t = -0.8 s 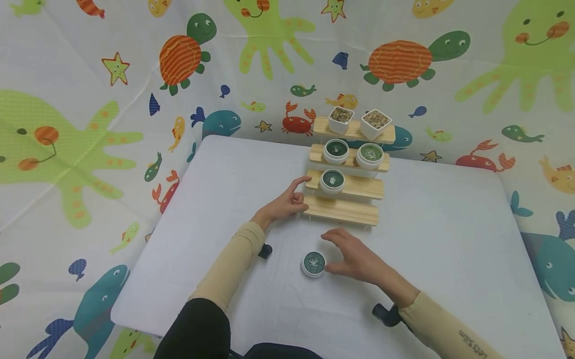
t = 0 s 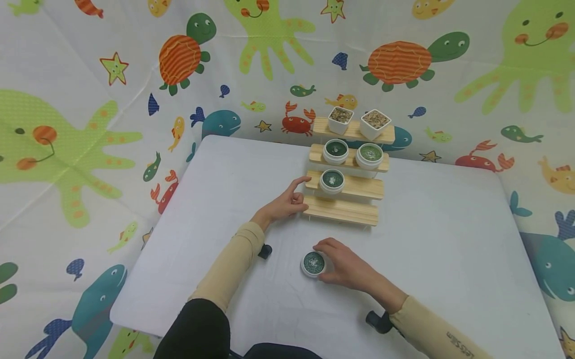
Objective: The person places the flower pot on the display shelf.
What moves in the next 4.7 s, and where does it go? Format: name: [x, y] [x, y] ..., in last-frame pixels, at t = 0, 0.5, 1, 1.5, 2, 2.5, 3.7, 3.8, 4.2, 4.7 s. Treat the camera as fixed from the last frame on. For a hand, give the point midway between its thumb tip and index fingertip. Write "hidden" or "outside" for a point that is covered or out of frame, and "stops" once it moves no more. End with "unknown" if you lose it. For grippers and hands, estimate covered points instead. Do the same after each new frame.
small round white pot with green succulent: [314, 264] [314, 263] [314, 263] [314, 263] [322, 250] [332, 237] [356, 205] [358, 203] [360, 197] [362, 189]
right hand: [311, 265] [309, 266] [309, 266] [310, 265] [319, 250] [328, 238] [354, 206] [355, 203] [358, 196] [360, 189]

